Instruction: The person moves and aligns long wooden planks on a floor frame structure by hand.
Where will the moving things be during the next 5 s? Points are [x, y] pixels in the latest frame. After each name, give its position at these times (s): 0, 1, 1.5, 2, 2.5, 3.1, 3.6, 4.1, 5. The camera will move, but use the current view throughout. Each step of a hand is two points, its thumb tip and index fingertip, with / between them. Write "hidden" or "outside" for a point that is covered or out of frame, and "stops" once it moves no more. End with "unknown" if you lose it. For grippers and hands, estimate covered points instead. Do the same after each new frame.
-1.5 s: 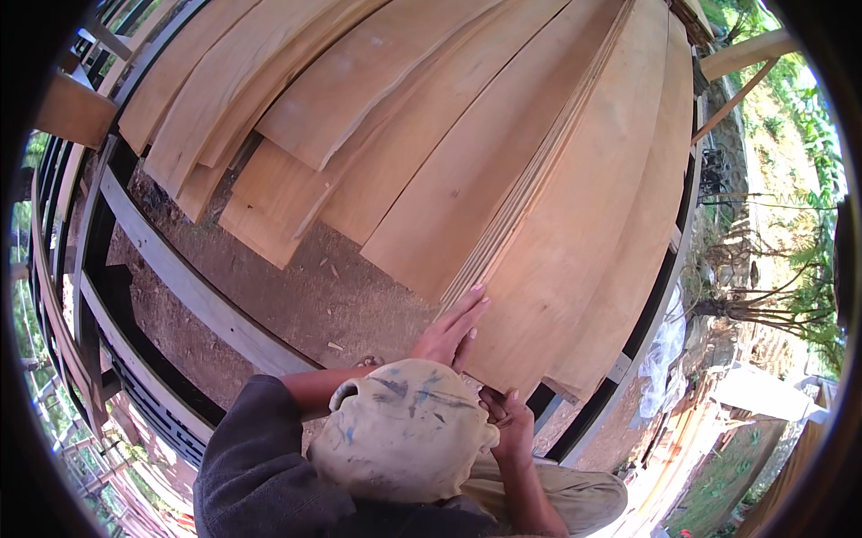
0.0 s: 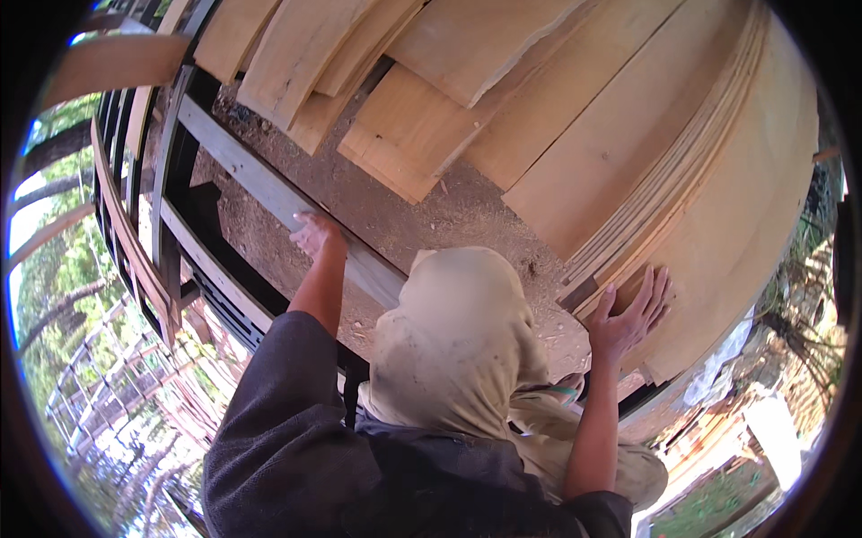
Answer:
bundle of long planks with white smudges: [471, 34] [471, 34] [471, 34] [471, 34] [471, 34] outside [693, 60] [700, 79] [695, 132]
left hand: [296, 214]/[301, 236] [297, 216]/[299, 237] [308, 228]/[308, 247] [328, 218]/[305, 215] [373, 205]/[380, 200] [380, 157]/[392, 164] [444, 195]/[448, 201] [457, 202]/[457, 203] [514, 238]/[508, 232]
right hand: [615, 285]/[653, 267] [610, 287]/[644, 267] [625, 290]/[659, 270] [623, 278]/[658, 262] [564, 314]/[570, 274] [562, 236]/[565, 206] [611, 298]/[615, 268] [600, 309]/[610, 281] [579, 338]/[586, 312]

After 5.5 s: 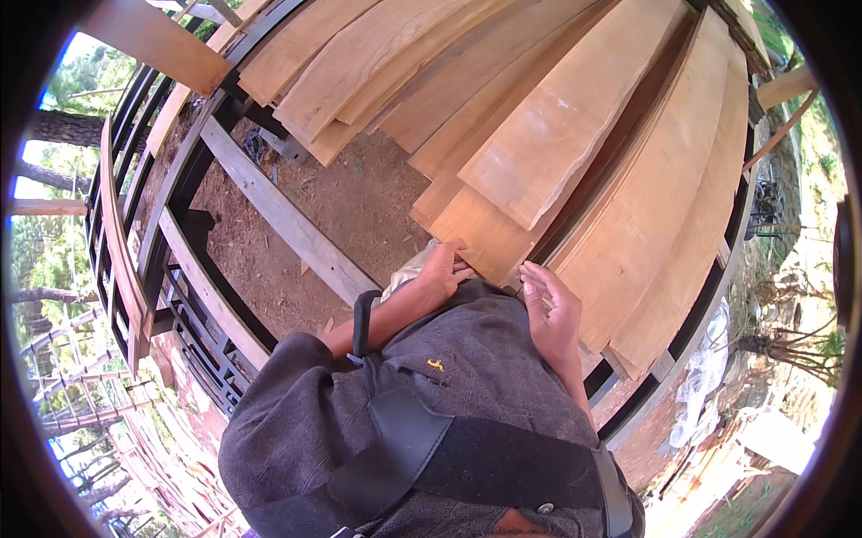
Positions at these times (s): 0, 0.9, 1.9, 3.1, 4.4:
bundle of long planks with white smudges: [582, 112] [572, 119] [587, 134] [600, 116] [584, 143]
left hand: [465, 242]/[466, 243] [436, 193]/[422, 197] [464, 214]/[449, 226] [460, 191]/[445, 192] [515, 179]/[502, 172]
right hand: [531, 284]/[531, 266] [514, 256]/[515, 239] [532, 256]/[536, 238] [628, 297]/[635, 287] [533, 211]/[564, 197]

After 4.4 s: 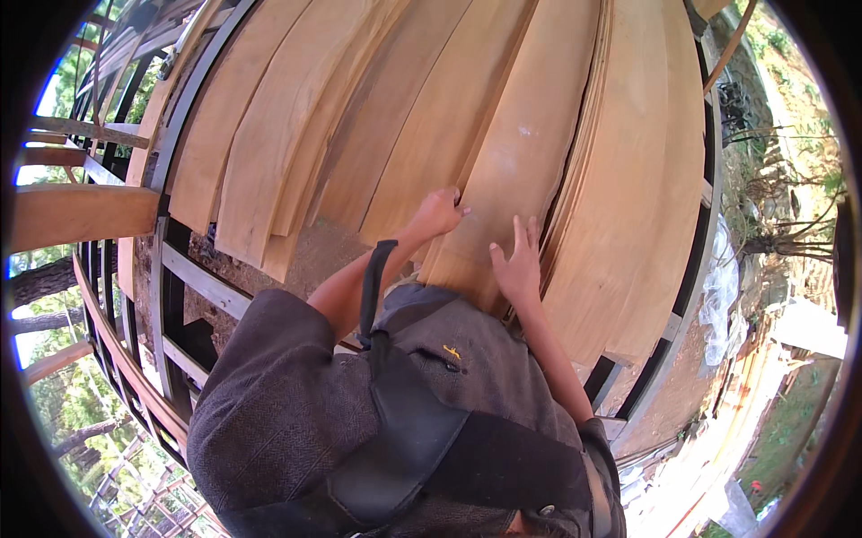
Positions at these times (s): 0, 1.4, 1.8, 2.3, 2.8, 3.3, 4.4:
bundle of long planks with white smudges: [528, 134] [544, 105] [537, 107] [531, 92] stops
left hand: [467, 210]/[451, 207] [449, 250]/[444, 250] [409, 243]/[408, 245] [390, 261]/[396, 265] [381, 246]/[386, 249] [375, 234]/[378, 234] [389, 226]/[396, 227]
right hand: [493, 247]/[521, 218] [439, 237]/[447, 239] [443, 248]/[440, 233] [426, 301]/[419, 286] [407, 266]/[396, 248] [409, 262]/[406, 242] [395, 266]/[395, 248]

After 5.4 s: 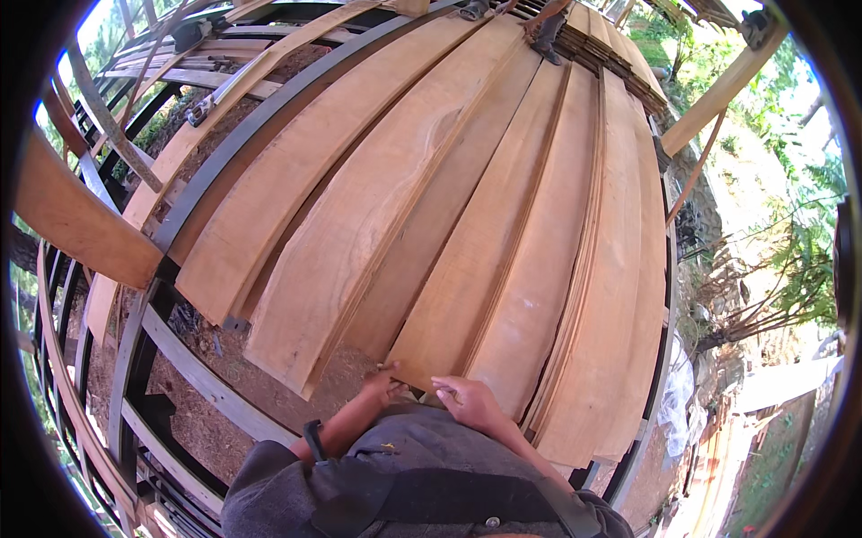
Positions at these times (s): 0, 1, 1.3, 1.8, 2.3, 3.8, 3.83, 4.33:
bundle of long planks with rough wavy edge: [377, 188] [377, 188] [387, 199] [445, 230] [512, 294] [553, 294] [555, 291] [534, 243]
left hand: [397, 365]/[397, 365] [272, 391]/[291, 389] [263, 350]/[280, 353] [333, 380]/[358, 383] [427, 436]/[432, 428] [470, 402]/[448, 383] [472, 404]/[449, 383] [420, 389]/[425, 388]
right hand: [440, 394]/[436, 380] [367, 345]/[366, 343] [314, 341]/[324, 343] [393, 358]/[398, 352] [480, 398]/[474, 390] [537, 423]/[544, 409] [536, 419]/[543, 405] [530, 362]/[533, 350]

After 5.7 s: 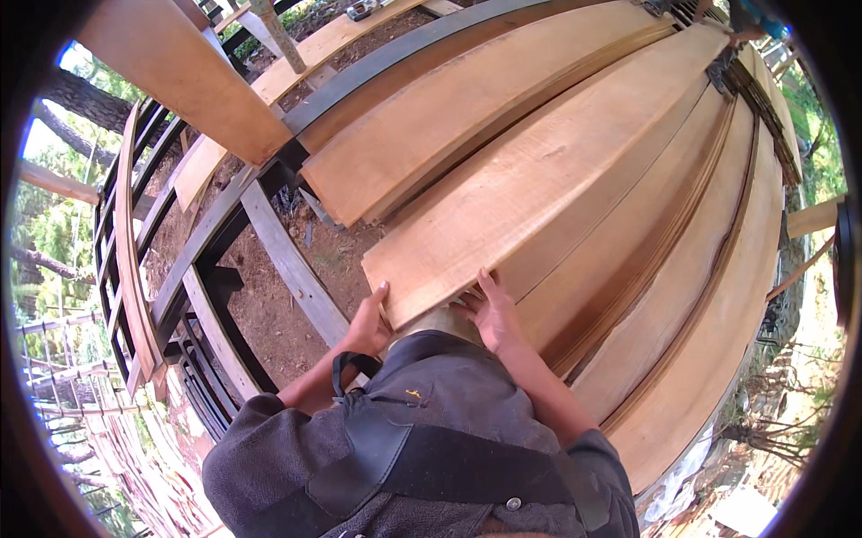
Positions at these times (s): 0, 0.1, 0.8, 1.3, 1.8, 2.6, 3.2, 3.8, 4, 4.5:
bundle of wide smooth wooden planks: [545, 168] [548, 175] [551, 213] [599, 224] [679, 313] [670, 302] [677, 290] stops
bundle of pale planks with staggered ends: [465, 164] [465, 164] [465, 164] [465, 164] [465, 164] [465, 164] [465, 164] [532, 162] [535, 169] [568, 166]
left hand: [385, 281]/[401, 285] [386, 291]/[405, 299] [389, 269]/[389, 282] [429, 281]/[430, 283] [562, 400]/[555, 392] [577, 377]/[571, 339] [480, 276]/[468, 262] [414, 245]/[414, 250] [433, 263]/[436, 265] [453, 272]/[454, 277]
right hand: [484, 274]/[479, 269] [460, 269]/[463, 266] [470, 305]/[477, 308] [537, 310]/[546, 303] [641, 427]/[657, 428] [551, 460]/[539, 449] [544, 433]/[536, 424] [495, 315]/[490, 309] [510, 264]/[501, 270] [516, 269]/[533, 277]

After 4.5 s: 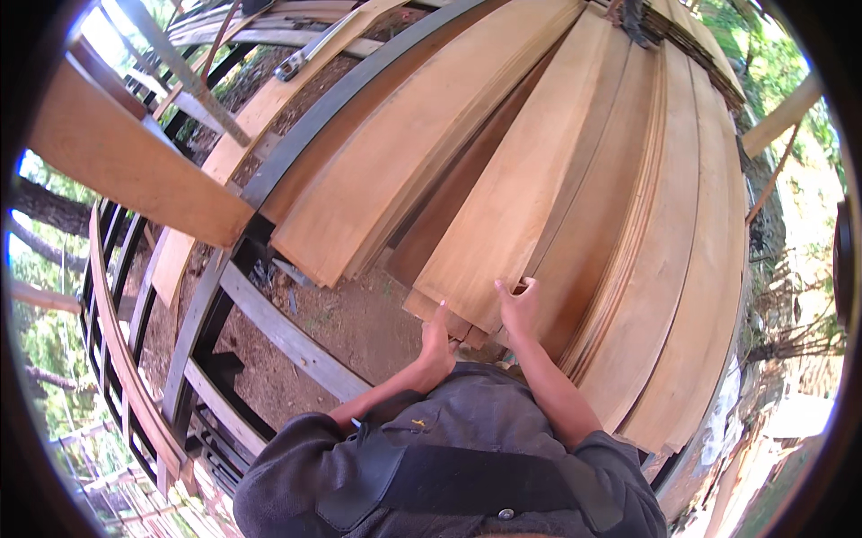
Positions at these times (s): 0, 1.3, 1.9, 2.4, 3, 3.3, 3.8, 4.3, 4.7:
bundle of pale planks with staggered ends: [525, 175] [520, 162] [543, 171] [621, 217] [728, 333] [725, 319] [721, 338] [708, 318] [695, 337]
left hand: [444, 303]/[446, 306] [417, 302]/[431, 304] [403, 316]/[408, 317] [528, 314]/[537, 325] [627, 469]/[610, 477] [633, 438]/[621, 447] [623, 428]/[614, 433] [620, 415]/[613, 417] [643, 413]/[634, 380]
right hand: [502, 282]/[521, 284] [432, 256]/[445, 230] [481, 301]/[497, 301] [598, 343]/[614, 332] [703, 441]/[689, 454] [715, 418]/[702, 429] [696, 428]/[686, 436] [698, 435]/[698, 439] [676, 458]/[677, 454]

